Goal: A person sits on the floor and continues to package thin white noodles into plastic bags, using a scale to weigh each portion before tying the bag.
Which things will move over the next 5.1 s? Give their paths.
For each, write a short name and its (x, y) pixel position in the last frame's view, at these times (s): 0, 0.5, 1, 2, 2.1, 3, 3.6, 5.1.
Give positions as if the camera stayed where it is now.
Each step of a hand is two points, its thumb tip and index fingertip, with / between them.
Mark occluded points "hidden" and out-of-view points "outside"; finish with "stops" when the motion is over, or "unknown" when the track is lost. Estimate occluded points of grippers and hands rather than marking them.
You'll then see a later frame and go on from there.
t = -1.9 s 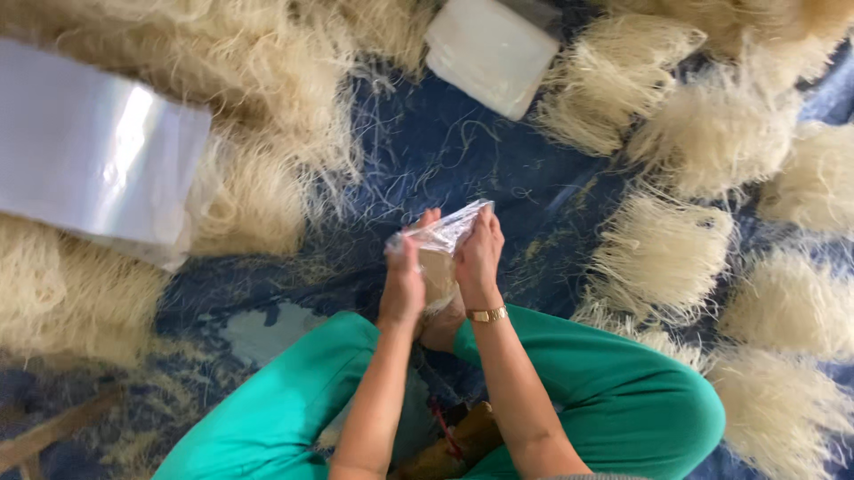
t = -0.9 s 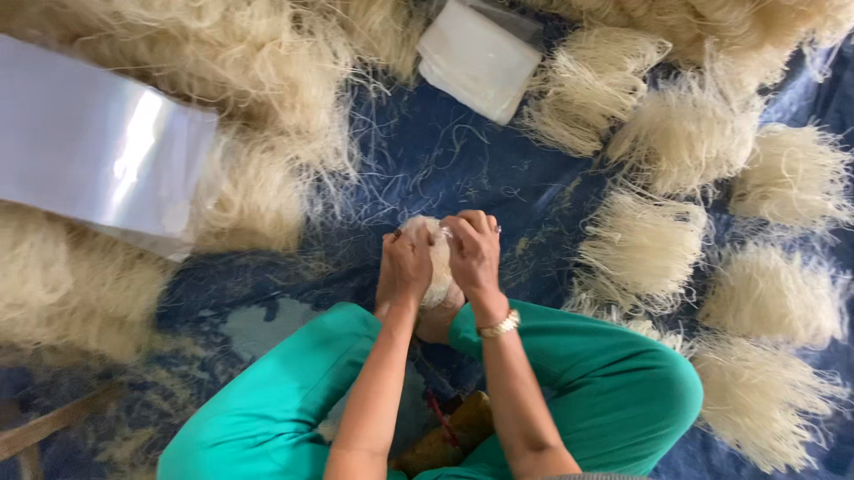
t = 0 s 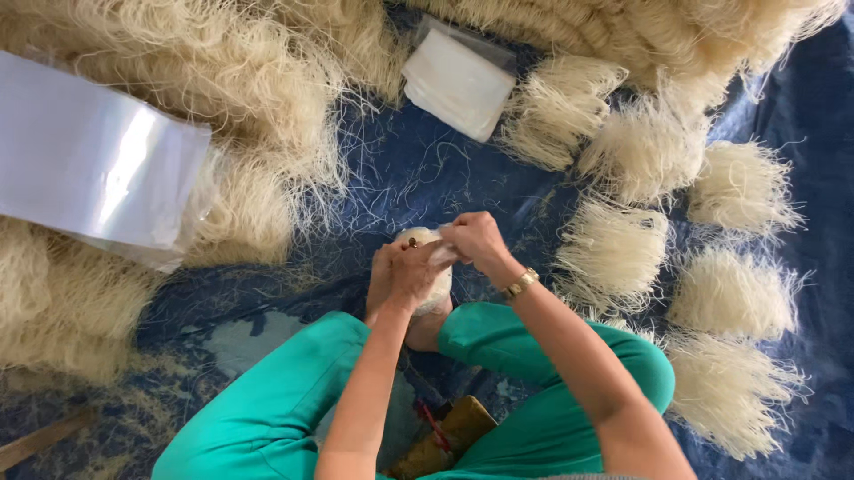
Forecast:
clear plastic bag filled with noodles: (427, 267) (427, 269) (427, 269) (424, 270) (425, 269) (423, 272) (416, 268) (396, 267)
left hand: (456, 261)/(449, 257) (452, 255)/(435, 266) (440, 249)/(441, 264) (440, 262)/(441, 248) (435, 254)/(441, 258) (446, 258)/(424, 277) (436, 274)/(429, 272) (385, 274)/(381, 272)
right hand: (442, 240)/(447, 241) (435, 235)/(445, 240) (449, 251)/(447, 253) (436, 252)/(438, 260) (443, 254)/(443, 258) (438, 243)/(439, 240) (431, 277)/(437, 287) (397, 275)/(394, 267)

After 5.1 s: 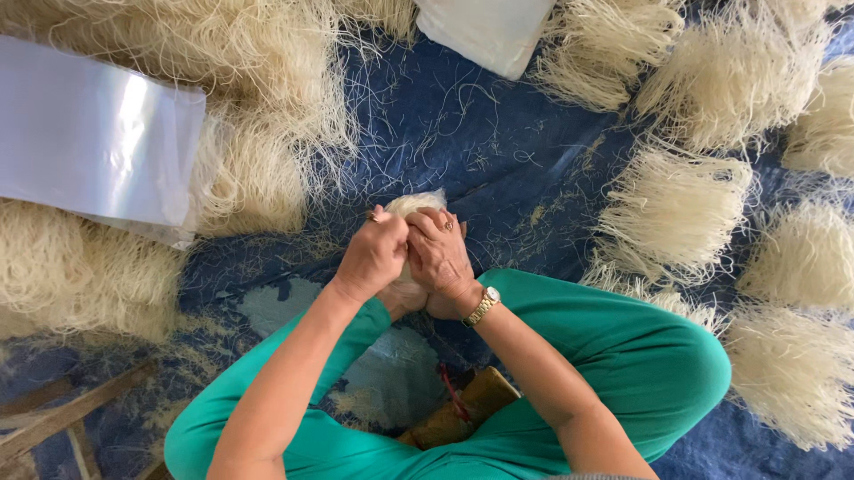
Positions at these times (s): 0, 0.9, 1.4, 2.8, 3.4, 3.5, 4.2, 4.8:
clear plastic bag filled with noodles: (411, 240) (417, 231) (419, 245) (427, 251) (417, 237) (420, 239) (406, 221) (399, 439)
left hand: (401, 246)/(396, 246) (399, 253)/(396, 244) (408, 264)/(402, 242) (425, 243)/(410, 238) (436, 281)/(419, 289) (426, 257)/(408, 265) (400, 229)/(414, 228) outside
right hand: (411, 249)/(408, 242) (410, 252)/(404, 243) (417, 257)/(410, 253) (424, 242)/(413, 239) (432, 223)/(430, 225) (432, 218)/(428, 221) (429, 197)/(421, 209) outside

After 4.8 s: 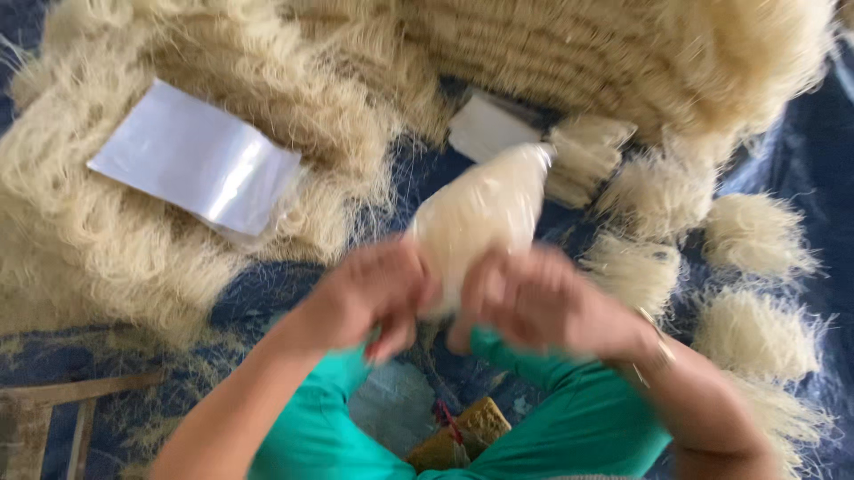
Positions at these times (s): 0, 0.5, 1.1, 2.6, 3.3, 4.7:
clear plastic bag filled with noodles: (478, 220) (463, 315) (505, 238) (512, 258) (505, 265) (503, 255)
left hand: (420, 273)/(434, 309) (442, 356)/(431, 367) (472, 243)/(475, 253) (511, 258)/(506, 263) (504, 269)/(504, 267) (507, 277)/(505, 284)
right hand: (504, 281)/(494, 306) (492, 310)/(494, 342) (466, 256)/(460, 256) (519, 275)/(514, 270) (508, 257)/(506, 255) (510, 265)/(506, 265)

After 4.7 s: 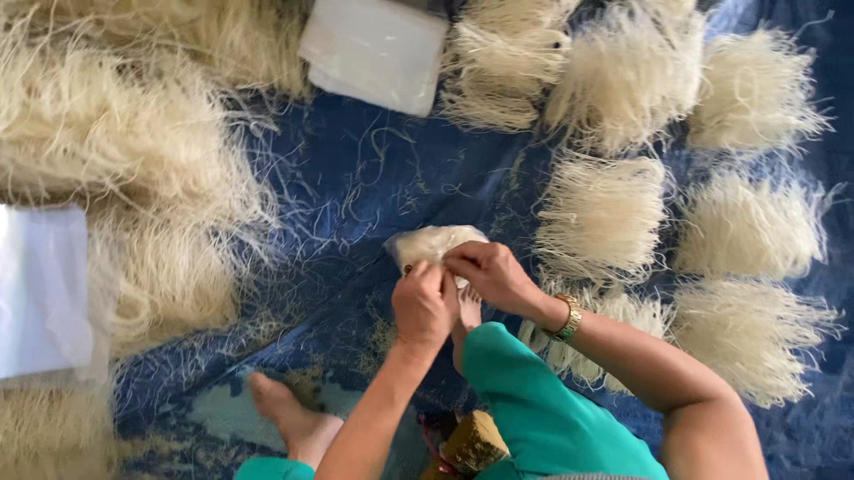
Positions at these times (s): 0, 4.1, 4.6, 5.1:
right hand: (448, 270)/(443, 268) (457, 444)/(425, 411) (492, 323)/(472, 298) (474, 369)/(456, 346)

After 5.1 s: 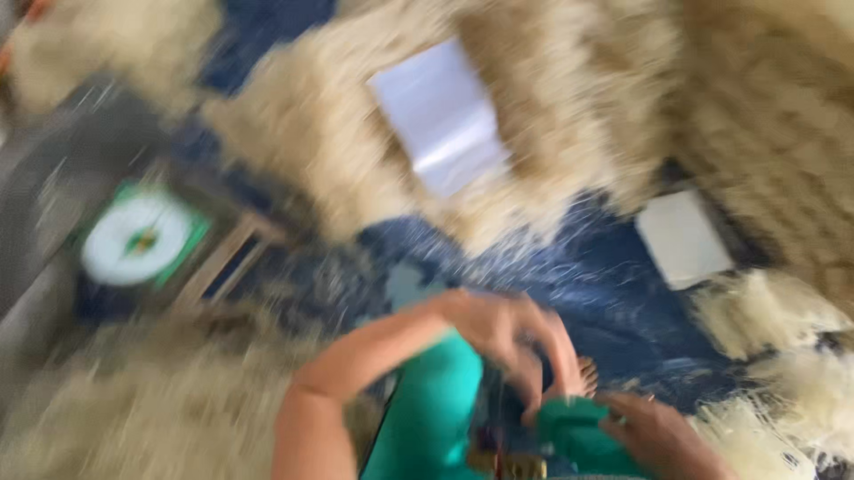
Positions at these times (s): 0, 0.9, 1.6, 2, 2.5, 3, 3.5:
empty clear plastic bag: hidden (445, 113) (442, 116) (446, 125) (447, 130) (603, 331) (715, 415)
left hand: (525, 381)/(554, 377) (427, 119)/(424, 128) (451, 157)/(447, 164) (437, 148)/(433, 156) (407, 125)/(419, 145) (607, 346)/(605, 302) (623, 388)/(634, 389)

